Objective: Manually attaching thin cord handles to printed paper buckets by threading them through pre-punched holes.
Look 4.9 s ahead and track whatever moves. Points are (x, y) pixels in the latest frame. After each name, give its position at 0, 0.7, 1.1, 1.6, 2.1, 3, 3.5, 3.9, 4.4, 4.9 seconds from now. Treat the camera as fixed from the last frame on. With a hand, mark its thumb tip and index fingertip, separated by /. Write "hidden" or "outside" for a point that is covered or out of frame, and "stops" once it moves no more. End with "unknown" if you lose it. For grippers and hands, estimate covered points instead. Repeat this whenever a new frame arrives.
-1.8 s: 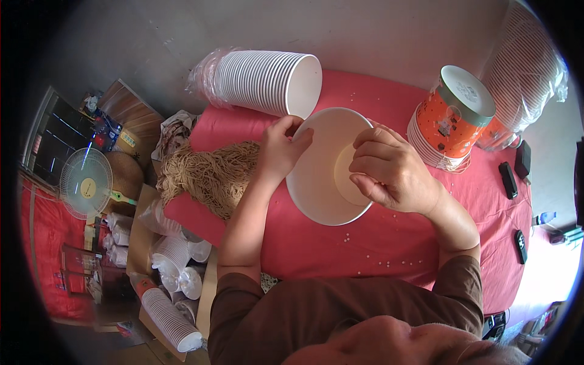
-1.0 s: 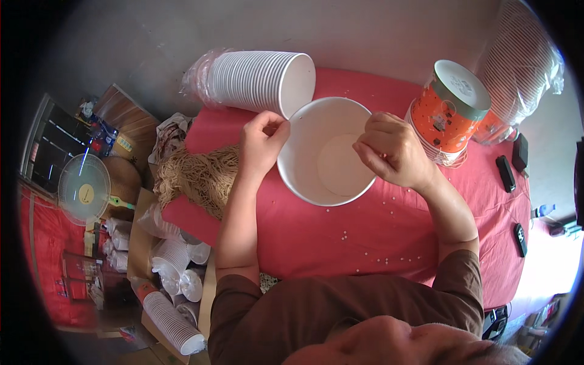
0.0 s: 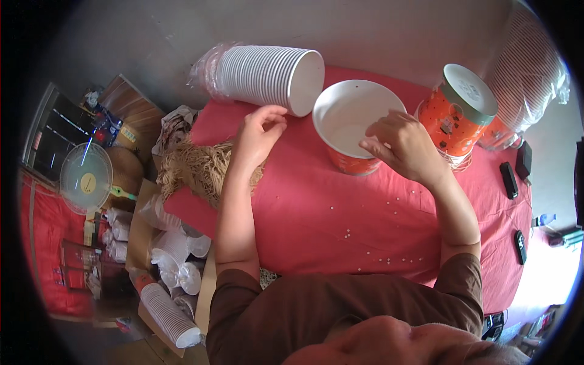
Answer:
orange printed paper bucket with white interior: (358, 126) (364, 142) (363, 140) (364, 140) (362, 140) (364, 140) (364, 141) (365, 140) stops
thin tan cord: hidden hidden hidden hidden hidden (347, 183) (352, 181) (352, 178) (376, 155) (408, 174)
left hand: (283, 125)/(284, 114) (220, 154)/(222, 150) (227, 155)/(226, 152) (239, 154)/(238, 152) (235, 148)/(234, 144) (343, 188)/(338, 186) (350, 186)/(344, 184) (350, 183)/(344, 182) (336, 186)/(329, 176) (321, 189)/(329, 185)
right hand: (363, 145)/(375, 138) (363, 187)/(362, 177) (357, 187)/(356, 175) (358, 186)/(357, 176) (355, 186)/(355, 176) (367, 166)/(364, 161) (370, 171)/(365, 166) (359, 176)/(357, 178) (431, 117)/(425, 114) (547, 146)/(539, 147)

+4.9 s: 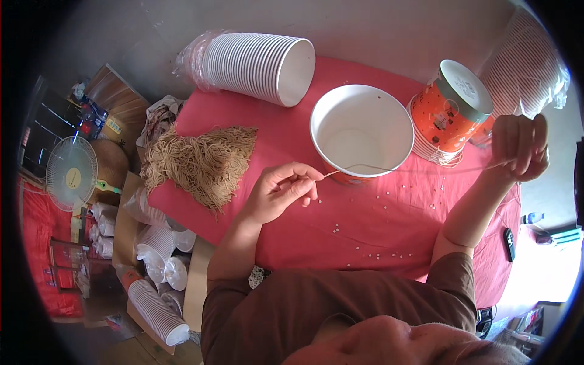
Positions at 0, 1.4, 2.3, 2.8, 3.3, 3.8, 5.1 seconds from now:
thin tan cord: (401, 170) (362, 160) (367, 165) (343, 153) (362, 157) (356, 184) (352, 185)
left hand: (309, 183)/(317, 179) (333, 156)/(334, 154) (338, 167)/(336, 165) (330, 157)/(331, 156) (330, 165)/(332, 161) stops
right hand: (544, 149)/(536, 149) (373, 161)/(371, 153) (361, 150)/(360, 141) (353, 168)/(351, 158) (374, 158)/(373, 153) (351, 169)/(349, 159) (347, 166)/(352, 165)

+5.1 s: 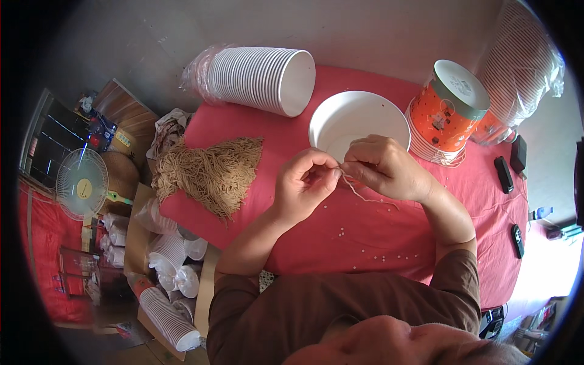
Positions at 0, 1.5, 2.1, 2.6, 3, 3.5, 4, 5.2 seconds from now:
orange printed paper bucket with white interior: (359, 137) (359, 137) (359, 137) (359, 137) (357, 140) (358, 141) (354, 124) (338, 137)
thin tan cord: (353, 189) (337, 162) (340, 157) (344, 170) (348, 172) (380, 151) (359, 136) (393, 134)
left hand: (336, 172)/(333, 168) (326, 163)/(325, 160) (322, 158)/(321, 155) (342, 174)/(338, 165) (341, 178)/(337, 174) (345, 181)/(343, 178) (309, 141)/(307, 132) (299, 106)/(299, 102)
right hand: (347, 171)/(352, 170) (347, 171)/(348, 161) (358, 164)/(358, 154) (354, 181)/(351, 166) (367, 182)/(359, 164) (411, 132)/(415, 123) (392, 136)/(397, 133) (451, 198)/(448, 191)

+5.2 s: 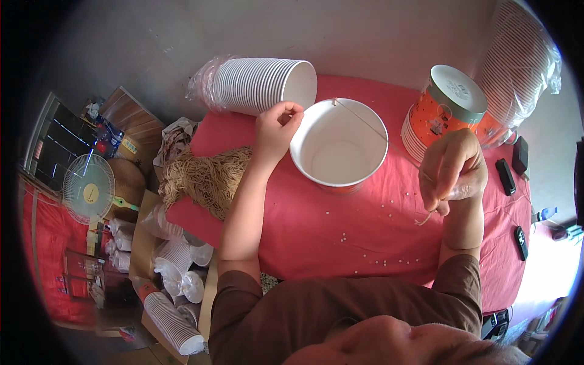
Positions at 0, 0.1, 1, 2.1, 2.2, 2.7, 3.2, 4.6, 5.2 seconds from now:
orange printed paper bucket with white interior: (339, 145) (340, 142) (343, 140) (343, 140) (343, 140) (342, 140) (365, 123) (370, 123) (370, 135)
thin tan cord: (385, 140) (388, 140) (362, 143) (337, 146) (336, 146) (339, 145) (365, 115) (376, 112) (382, 123)
left hand: (300, 115)/(300, 111) (304, 111)/(303, 107) (339, 175)/(340, 173) (340, 175)/(333, 172) (340, 176)/(331, 173) (336, 181)/(331, 167) (337, 177)/(340, 171) (335, 174)/(342, 166) (327, 158)/(326, 147)
right hand: (444, 200)/(440, 192) (436, 192)/(433, 187) (387, 137)/(384, 132) (352, 177)/(349, 168) (351, 177)/(349, 169) (363, 168)/(363, 163) (366, 170)/(367, 164) (360, 178)/(362, 173) (357, 176)/(354, 164)

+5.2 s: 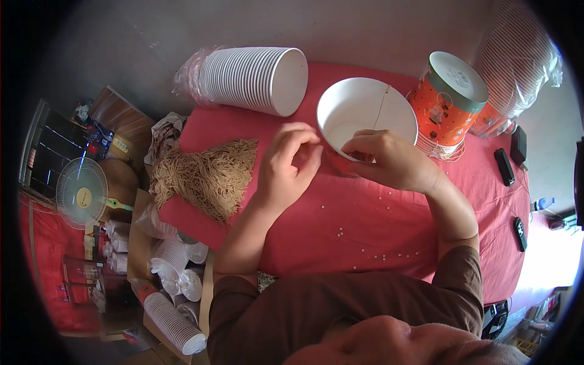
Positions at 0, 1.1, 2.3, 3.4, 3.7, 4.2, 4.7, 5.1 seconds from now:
thin tan cord: (379, 112) (352, 143) (373, 106) (373, 105) (372, 105) (374, 109) (374, 103) (374, 108)
left hand: (320, 150)/(319, 139) (324, 135)/(324, 127) (327, 151)/(332, 146) (327, 151)/(330, 147) (333, 154)/(332, 146) (330, 152)/(329, 147) (330, 154)/(328, 149) (322, 151)/(324, 149)
right hand: (353, 169)/(349, 156) (368, 140)/(365, 135) (342, 154)/(338, 143) (347, 150)/(347, 140) (343, 152)/(345, 143) (343, 150)/(345, 144) (341, 151)/(347, 146) (339, 159)/(341, 149)

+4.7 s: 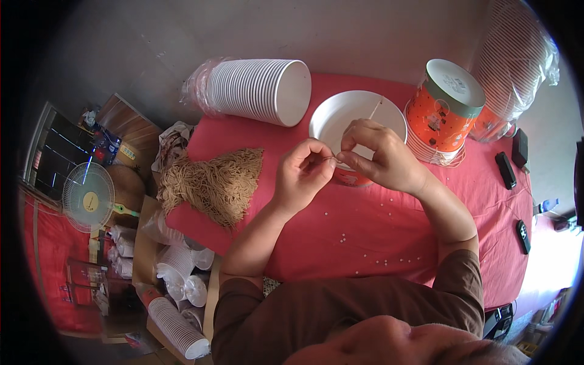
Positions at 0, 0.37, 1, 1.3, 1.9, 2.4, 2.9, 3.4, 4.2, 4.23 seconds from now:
orange printed paper bucket with white interior: (357, 137) (357, 137) (357, 137) (357, 137) (357, 137) (357, 137) (357, 137) (362, 143) (370, 144) (369, 145)
thin tan cord: (373, 112) (373, 117) (375, 115) (376, 115) (343, 153) (342, 160) (337, 159) (356, 140) (370, 134) (370, 134)
left hand: (332, 162)/(330, 157) (324, 159)/(326, 157) (323, 157)/(330, 155) (329, 156)/(330, 154) (322, 148)/(322, 150) (333, 157)/(330, 149) (331, 162)/(329, 157) (328, 163)/(325, 158) (340, 179)/(336, 176) (340, 180)/(336, 175)
right hand: (342, 159)/(348, 154) (340, 166)/(342, 156) (342, 164)/(340, 153) (346, 162)/(347, 152) (360, 154)/(360, 148) (356, 157)/(357, 149) (354, 165)/(350, 154) (378, 133)/(381, 127) (392, 109)/(394, 107) (392, 108)/(395, 107)

